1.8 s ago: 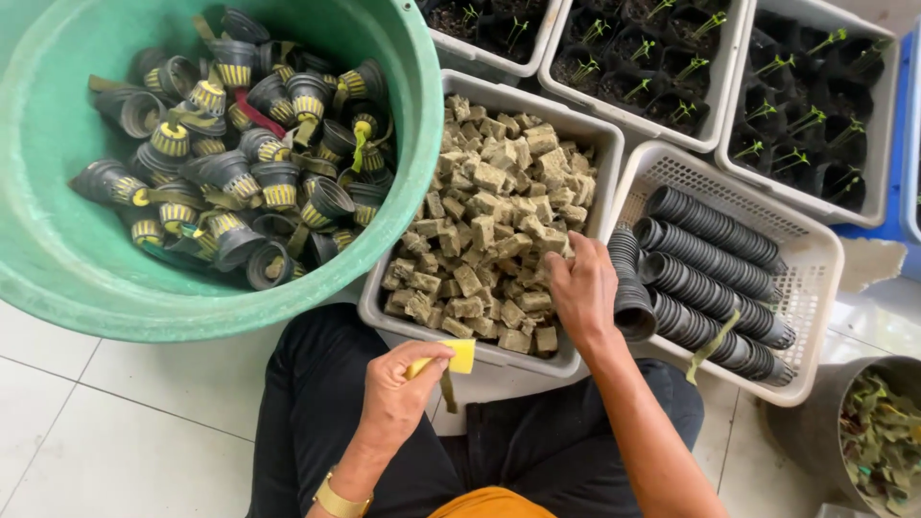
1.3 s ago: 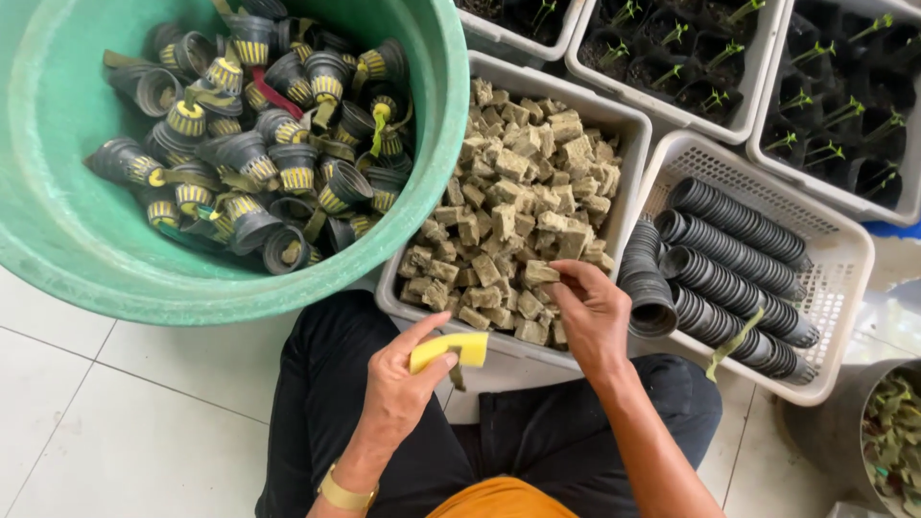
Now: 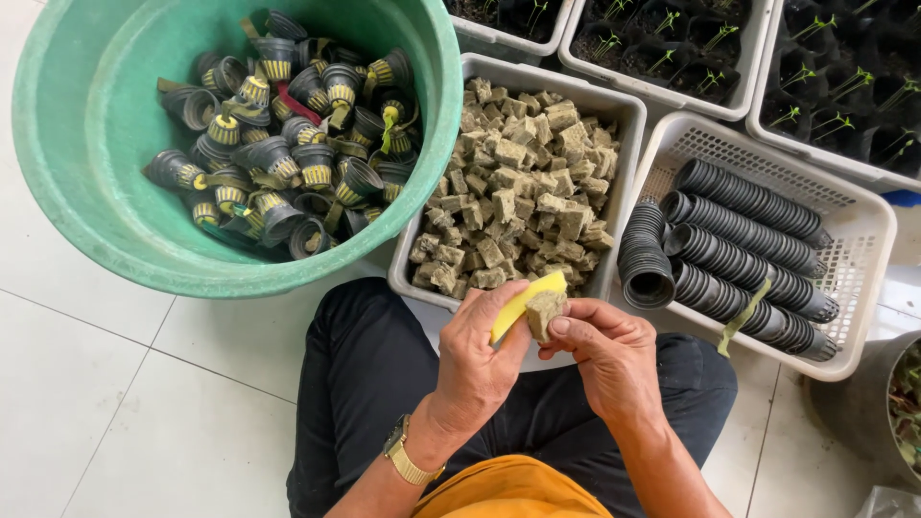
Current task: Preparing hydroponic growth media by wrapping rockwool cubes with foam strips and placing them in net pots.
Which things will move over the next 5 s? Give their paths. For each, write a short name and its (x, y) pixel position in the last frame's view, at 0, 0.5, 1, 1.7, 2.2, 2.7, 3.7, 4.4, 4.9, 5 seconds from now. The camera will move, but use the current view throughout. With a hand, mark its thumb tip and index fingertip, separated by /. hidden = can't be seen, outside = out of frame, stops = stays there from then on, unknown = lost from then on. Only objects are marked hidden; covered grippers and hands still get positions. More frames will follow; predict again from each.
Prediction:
yellow foam strip with cloth wick: (524, 302) (532, 329) (568, 363) (570, 349) (559, 356) (564, 335) (698, 342) (752, 350) (746, 362) (708, 351)
tan rockwool cube: (545, 312) (547, 329) (557, 349) (559, 324) (556, 329) (563, 317) (722, 337) (782, 348) (790, 365) (743, 349)
black plastic net pot: (648, 286) (648, 286) (648, 286) (648, 286) (648, 286) (648, 286) (648, 286) (660, 290) (665, 343) (659, 345)
left hand: (526, 317)/(523, 281) (507, 343)/(537, 307) (545, 369)/(554, 326) (551, 349)/(552, 306) (554, 366)/(562, 331) (564, 350)/(569, 315) (634, 280)/(632, 262) (643, 283)/(636, 279) (644, 325)/(635, 317) (642, 329)/(633, 321)
right hand: (562, 320)/(556, 309) (570, 334)/(565, 323) (590, 345)/(603, 312) (591, 346)/(604, 333) (576, 353)/(578, 345) (577, 342)/(573, 332) (712, 359)/(716, 335) (769, 372)/(783, 346) (766, 380)/(803, 345) (728, 370)/(758, 335)

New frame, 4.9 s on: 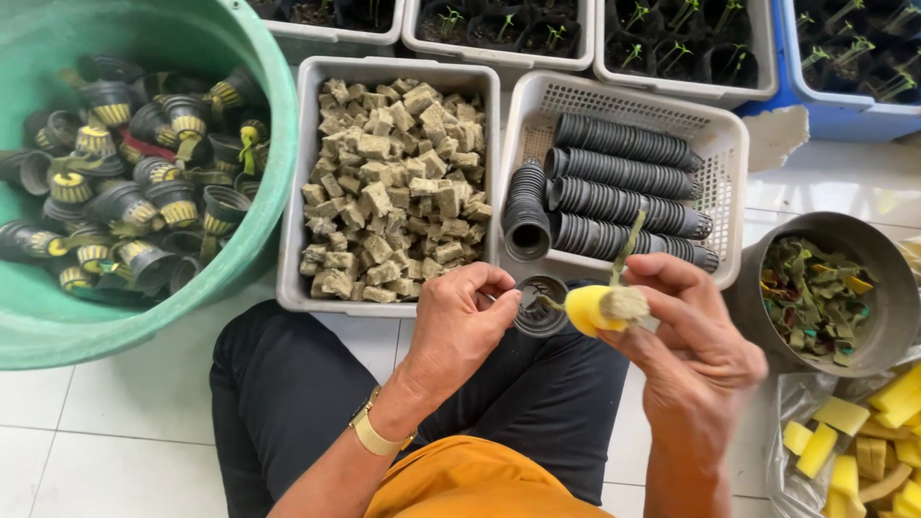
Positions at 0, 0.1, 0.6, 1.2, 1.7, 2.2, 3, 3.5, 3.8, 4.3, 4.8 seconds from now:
yellow foam strip with cloth wick: (589, 309) (561, 307) (520, 314) (511, 310) (535, 309) (509, 328) hidden hidden hidden hidden hidden
tan rockwool cube: (625, 304) (590, 298) (529, 306) (551, 297) hidden hidden (504, 329) (507, 330) (507, 335) (500, 333) (505, 321)
black plastic net pot: (540, 307) (530, 311) (514, 317) (525, 307) (548, 307) (520, 324) (511, 332) (515, 331) (520, 337) (512, 337) (517, 326)
left hand: (516, 294)/(510, 288) (512, 298)/(506, 292) (503, 304)/(499, 297) (515, 336)/(511, 286) (494, 331)/(498, 315) (510, 354)/(509, 298) (487, 346)/(498, 304) (498, 348)/(503, 306) (500, 344)/(509, 308) (502, 347)/(507, 308) (504, 346)/(513, 296)
right hand: (610, 322)/(630, 282) (582, 320)/(597, 282) (537, 322)/(542, 296) (549, 308)/(544, 296) (566, 306)/(554, 295) (548, 320)/(542, 308) (518, 342)/(517, 336) (515, 347)/(521, 320) (514, 343)/(514, 325) (513, 383)/(526, 335) (522, 369)/(510, 335)

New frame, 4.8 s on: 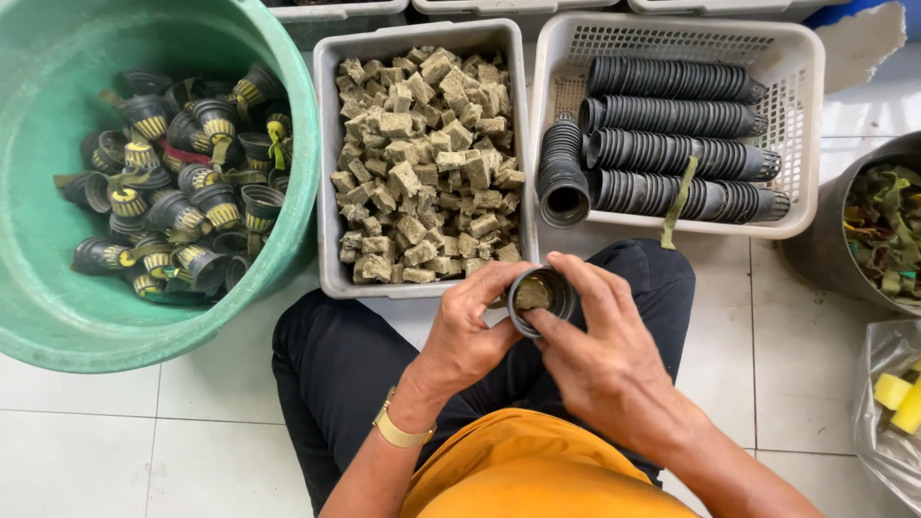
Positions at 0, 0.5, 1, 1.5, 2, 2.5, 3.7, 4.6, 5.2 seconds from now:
tan rockwool cube: (532, 295) hidden hidden hidden hidden hidden (374, 268) hidden hidden
black plastic net pot: (540, 302) (569, 278) (562, 277) (556, 275) (567, 277) (564, 282) (306, 307) hidden hidden
left hand: (533, 321)/(539, 268) (535, 310)/(535, 304) (521, 312)/(521, 303) (531, 301)/(534, 287) (549, 307)/(539, 291) (529, 319)/(520, 266) (406, 293)/(395, 274) (258, 263)/(208, 262) unknown
right hand: (553, 344)/(537, 309) (607, 285)/(590, 273) (609, 278)/(589, 272) (610, 273)/(586, 268) (611, 284)/(593, 266) (583, 316)/(583, 286) (535, 364)/(548, 290) (614, 302)/(634, 275) (670, 255)/(679, 262)

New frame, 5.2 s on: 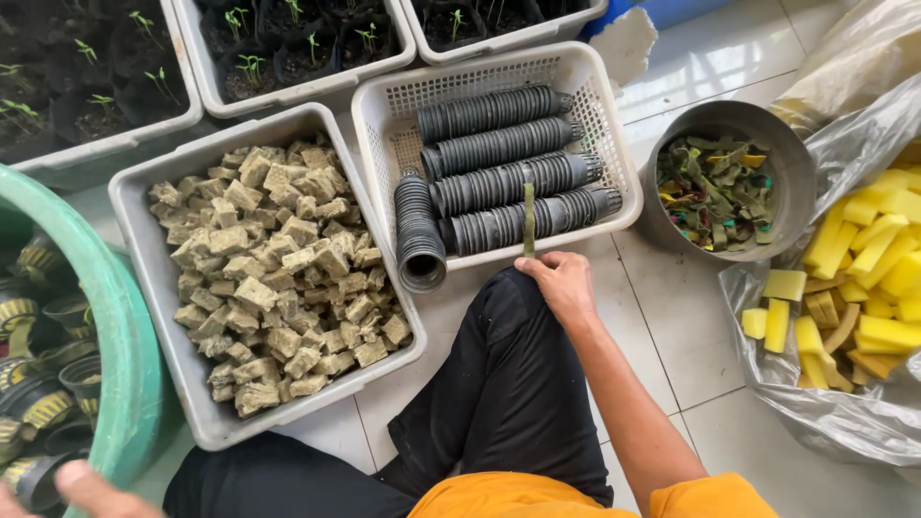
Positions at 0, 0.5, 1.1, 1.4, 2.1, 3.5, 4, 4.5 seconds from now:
olive green cloth wick strip: (528, 222) (448, 290) (396, 339) (396, 340) (462, 360) (450, 396) stops
right hand: (525, 260)/(536, 263) (482, 333)/(469, 332) (468, 353)/(469, 336) (454, 362)/(450, 354) (471, 350)/(463, 344) (472, 360)/(461, 346) (467, 365)/(452, 356) (473, 360)/(464, 346)

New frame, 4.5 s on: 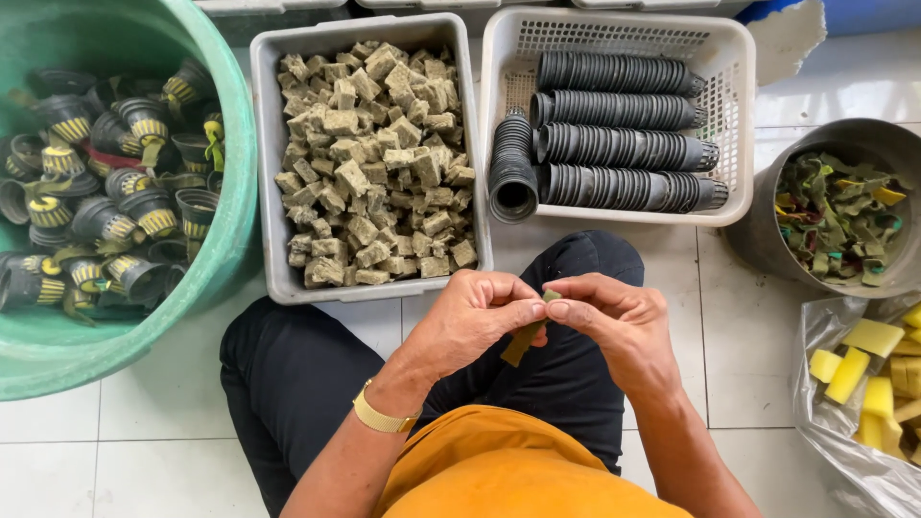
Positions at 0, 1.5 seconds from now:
olive green cloth wick strip: (527, 329) (560, 325)
left hand: (538, 303)/(542, 314) (550, 302)/(552, 295)
right hand: (562, 303)/(555, 288) (586, 302)/(579, 294)

